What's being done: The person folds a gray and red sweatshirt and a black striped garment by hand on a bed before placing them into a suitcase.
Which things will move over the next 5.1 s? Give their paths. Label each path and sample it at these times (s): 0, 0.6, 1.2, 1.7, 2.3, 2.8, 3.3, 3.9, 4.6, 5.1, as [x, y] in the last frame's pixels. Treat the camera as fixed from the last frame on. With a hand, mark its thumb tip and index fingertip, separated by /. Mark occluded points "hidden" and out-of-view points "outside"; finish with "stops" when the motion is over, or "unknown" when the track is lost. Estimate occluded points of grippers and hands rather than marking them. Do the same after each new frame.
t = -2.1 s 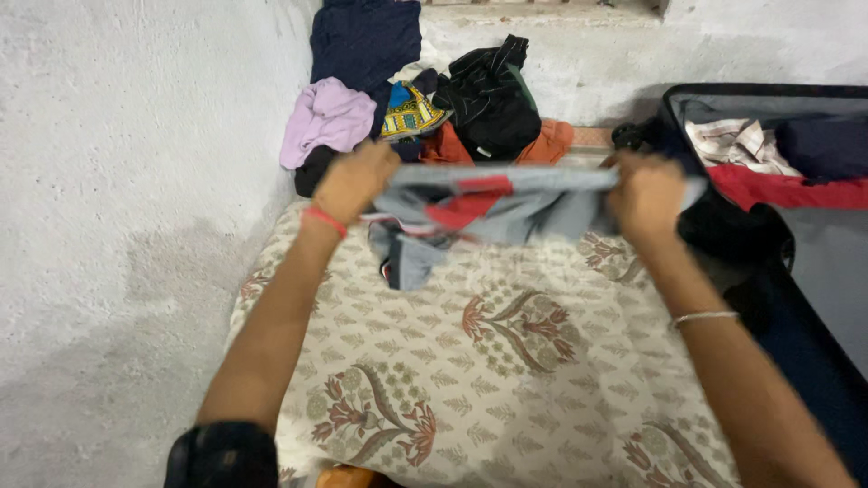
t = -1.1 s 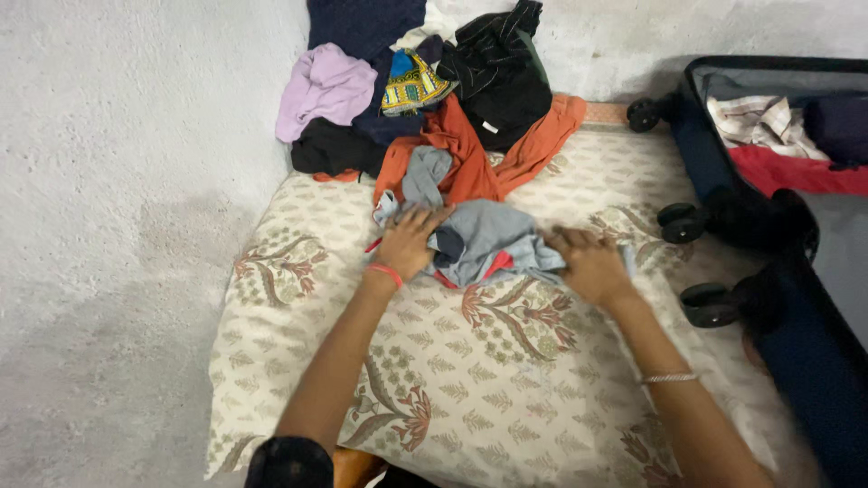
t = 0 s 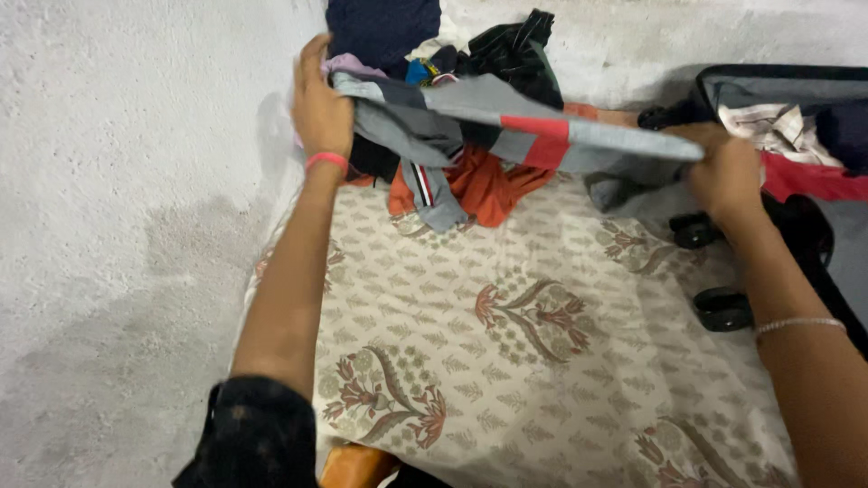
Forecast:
gray and red sweatshirt: [509, 136] [562, 252] [521, 243] [528, 258] [528, 265] [512, 271] [514, 262] [494, 241] [509, 243] [538, 234]
left hand: [347, 104]/[351, 62] [453, 211]/[479, 177] [364, 159]/[356, 141] [422, 199]/[408, 199] [444, 161]/[439, 161] [429, 177]/[442, 183] [479, 240]/[487, 238] [420, 196]/[409, 192] [401, 243]/[392, 251] [420, 175]/[425, 186]
right hand: [702, 166]/[675, 143] [479, 245]/[488, 197] [506, 188]/[501, 174] [433, 282]/[418, 286] [584, 186]/[584, 173] [595, 186]/[600, 188] [446, 192]/[458, 182] [449, 160]/[436, 140] [370, 280]/[405, 254] [436, 259]/[434, 250]

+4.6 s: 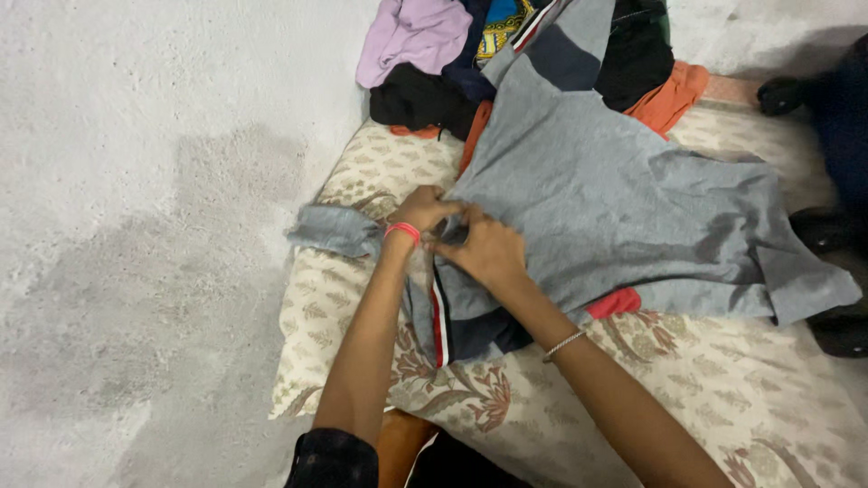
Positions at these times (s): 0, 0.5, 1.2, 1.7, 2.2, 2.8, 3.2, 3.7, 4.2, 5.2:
gray and red sweatshirt: [590, 224] [621, 218] [599, 203] [553, 214] [523, 193] [536, 204] [542, 204] [536, 198] [554, 217] [554, 255]
left hand: [461, 205]/[447, 212] [490, 129]/[490, 142] [474, 100]/[469, 103] [435, 121]/[428, 101] [619, 300]/[601, 272] [599, 306]/[610, 287] [600, 315]/[621, 291] [601, 316]/[624, 297] [585, 334]/[609, 322] [565, 144]/[573, 128]
right hand: [430, 246]/[470, 221] [502, 230]/[500, 220] [467, 243]/[467, 214] [409, 258]/[409, 248] [701, 276]/[735, 231] [799, 262]/[799, 259] [752, 256]/[772, 249] [703, 286]/[772, 250] [851, 298]/outside [680, 195]/[695, 173]

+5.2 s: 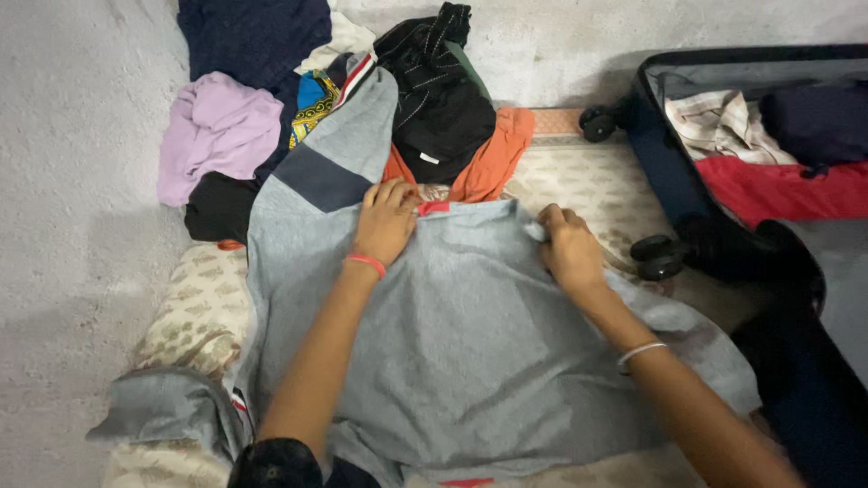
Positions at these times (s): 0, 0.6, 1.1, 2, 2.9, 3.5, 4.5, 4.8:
gray and red sweatshirt: [441, 332] [449, 303] [432, 306] [424, 297] [419, 307] [435, 312] [423, 311] [439, 297]
open dark blue wheeled suitcase: [800, 244] [800, 244] [854, 240] outside [742, 245] stops
left hand: [416, 215]/[419, 197] [388, 169]/[388, 158] [554, 241]/[555, 211] [680, 260]/[696, 224] [633, 338]/[623, 287] [424, 375]/[395, 329] [240, 332]/[197, 340] [231, 335]/[182, 317]
right hand: [542, 240]/[549, 216] [611, 184]/[614, 165] [668, 194]/[662, 176] [734, 211]/[723, 184] [633, 256]/[636, 245] [557, 323]/[575, 286] [234, 224]/[228, 219] [244, 250]/[206, 232]

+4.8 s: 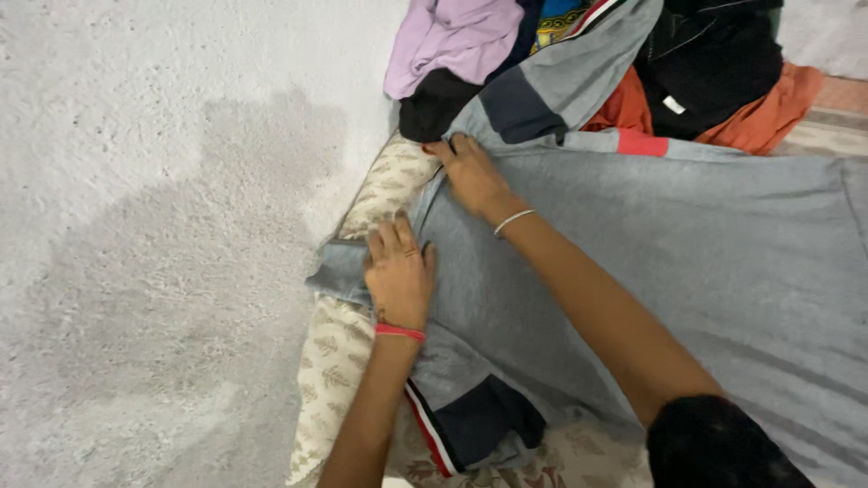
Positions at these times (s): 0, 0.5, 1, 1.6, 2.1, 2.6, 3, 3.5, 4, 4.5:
gray and red sweatshirt: [624, 278] [595, 290] [618, 298] [612, 323] [604, 317] [617, 322] [614, 313] [601, 317] [611, 305] [614, 315]
left hand: [434, 244]/[402, 215] [581, 169]/[607, 142] [564, 153]/[577, 137] [534, 254]/[555, 241] [673, 261]/[674, 212] [673, 264]/[667, 216] [517, 196]/[520, 175] [465, 189]/[474, 186] [444, 165]/[454, 174] [439, 167]/[430, 172]
right hand: [457, 169]/[433, 143] [775, 186]/[757, 153] [867, 207]/outside outside [746, 263]/[812, 228] [811, 275]/outside [681, 202]/[699, 173] [595, 124]/[598, 115] [545, 228]/[532, 212] [471, 282]/[484, 223]

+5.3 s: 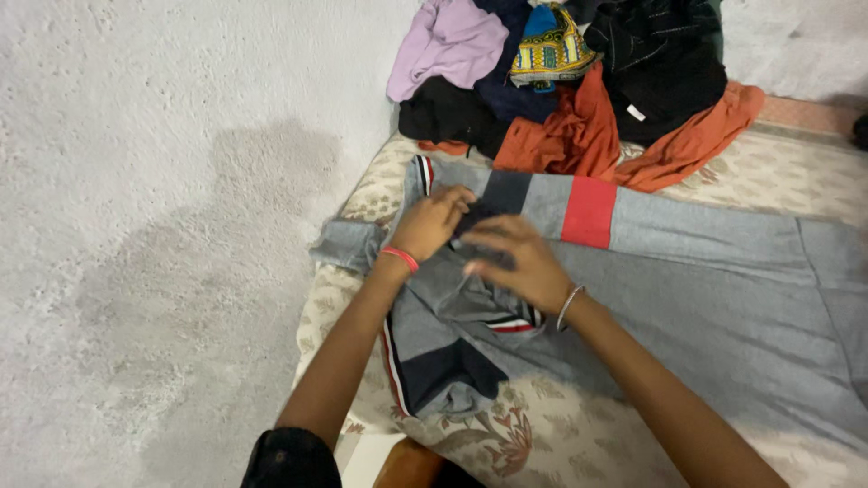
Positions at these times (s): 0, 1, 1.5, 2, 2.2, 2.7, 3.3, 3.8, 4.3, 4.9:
gray and red sweatshirt: [583, 285] [572, 303] [580, 301] [583, 297] [583, 297] [576, 289] [580, 299] stops
left hand: [463, 205]/[470, 196] [430, 223]/[453, 213] [454, 214]/[451, 204] [468, 181]/[466, 175] [483, 192]/[478, 183] [487, 183]/[487, 176] [555, 273]/[555, 257] [556, 255]/[552, 247] [553, 265]/[553, 249] [556, 262]/[542, 253]
right hand: [473, 273]/[468, 234] [657, 198]/[633, 204] [761, 243]/[761, 239] [772, 257]/[783, 253] [753, 259]/[807, 236] [628, 222]/[629, 210] [742, 273]/[761, 274] [743, 277]/[768, 270] [775, 277]/[791, 266] [749, 278]/[774, 249]

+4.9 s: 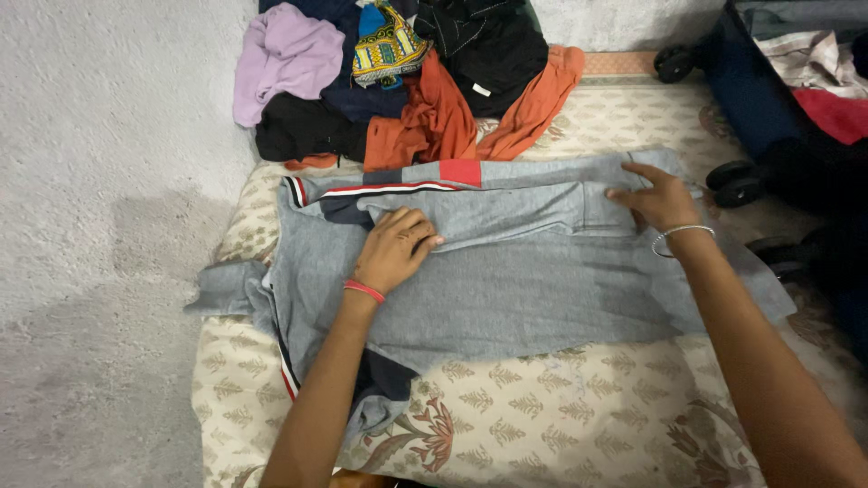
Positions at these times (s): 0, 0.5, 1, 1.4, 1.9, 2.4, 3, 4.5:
left hand: [443, 241]/[429, 237] [434, 243]/[435, 196] [446, 235]/[447, 212] [499, 229]/[503, 199] [500, 217]/[508, 196] [479, 245]/[472, 235] [471, 223]/[467, 224] [335, 200]/[336, 198]
right hand: [610, 202]/[622, 170] [637, 190]/[674, 108] [617, 206]/[613, 158] [626, 212]/[638, 161] [564, 240]/[557, 231] [532, 258]/[519, 247] [488, 245]/[483, 228] [414, 267]/[401, 255]

